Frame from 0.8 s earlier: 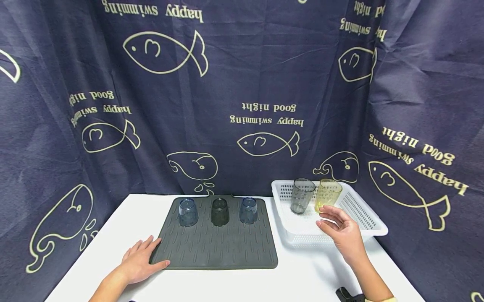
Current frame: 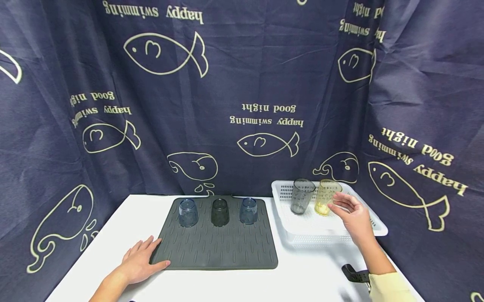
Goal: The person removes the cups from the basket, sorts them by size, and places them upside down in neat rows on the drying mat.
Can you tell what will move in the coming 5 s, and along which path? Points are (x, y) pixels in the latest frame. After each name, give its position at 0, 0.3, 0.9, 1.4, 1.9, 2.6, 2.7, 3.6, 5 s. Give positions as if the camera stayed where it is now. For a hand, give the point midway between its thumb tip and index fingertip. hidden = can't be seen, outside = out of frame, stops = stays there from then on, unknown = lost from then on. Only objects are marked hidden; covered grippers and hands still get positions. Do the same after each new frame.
right hand: (334, 201) (336, 195) (335, 187) (335, 185) (336, 188) (338, 189) (337, 189) (333, 191) (337, 188)

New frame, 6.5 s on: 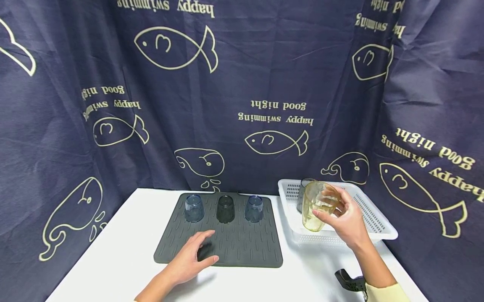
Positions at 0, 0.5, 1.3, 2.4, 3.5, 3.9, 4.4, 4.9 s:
tall yellow translucent cup: (318, 206) (305, 222) (278, 241) (263, 246) (259, 250) stops
left hand: (217, 246) (224, 244) (234, 240) (248, 246) (252, 251) (249, 250) (240, 248) (234, 248)
right hand: (322, 199) (306, 214) (277, 236) (261, 247) (254, 253) (257, 251) (267, 247) (273, 247)

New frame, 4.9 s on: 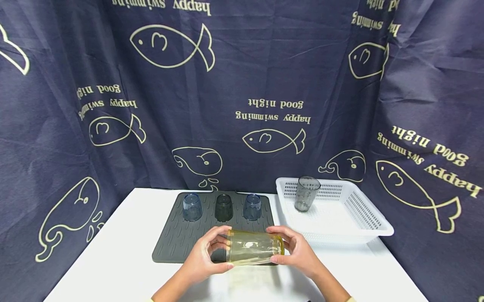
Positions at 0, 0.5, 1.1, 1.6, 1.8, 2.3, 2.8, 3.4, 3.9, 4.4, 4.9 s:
tall yellow translucent cup: (255, 247) (253, 248) (249, 247) (244, 239) (243, 235) (240, 230) (238, 224) (233, 222) (227, 218) (221, 218) (213, 217)
left hand: (232, 247) (230, 248) (226, 245) (214, 242) (206, 241) (180, 239) (169, 245) stops
right hand: (271, 245) (267, 249) (263, 247) (259, 239) (258, 236) (255, 231) (252, 225) (247, 221) (240, 215) (233, 211) (221, 207)

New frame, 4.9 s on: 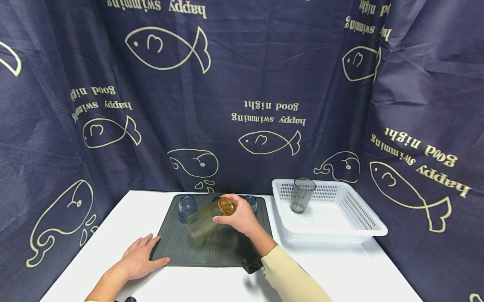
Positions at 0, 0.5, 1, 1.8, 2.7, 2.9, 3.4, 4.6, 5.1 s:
tall yellow translucent cup: (209, 219) (204, 221) (202, 222) (200, 224) (198, 225) stops
right hand: (218, 209) (208, 210) (203, 210) (196, 213) (197, 223) (197, 223) (195, 223) (196, 227) (208, 229)

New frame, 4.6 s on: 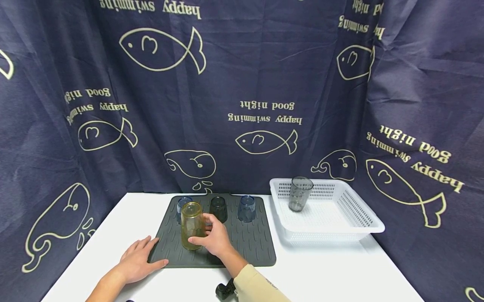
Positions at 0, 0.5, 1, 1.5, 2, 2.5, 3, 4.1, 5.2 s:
right hand: (194, 228) (206, 230) (223, 233) (240, 238) (261, 240) (284, 229) (297, 215) (307, 184) (306, 181)

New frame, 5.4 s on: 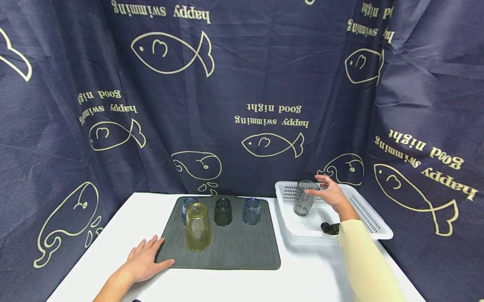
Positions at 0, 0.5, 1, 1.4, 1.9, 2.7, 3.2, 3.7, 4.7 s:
tall gray translucent cup: (305, 197) (305, 197) (305, 197) (305, 197) (305, 197) (306, 197) (305, 201) (305, 206) (294, 222)
right hand: (312, 184) (310, 186) (310, 188) (310, 192) (311, 191) (312, 190) (311, 193) (310, 199) (300, 215)

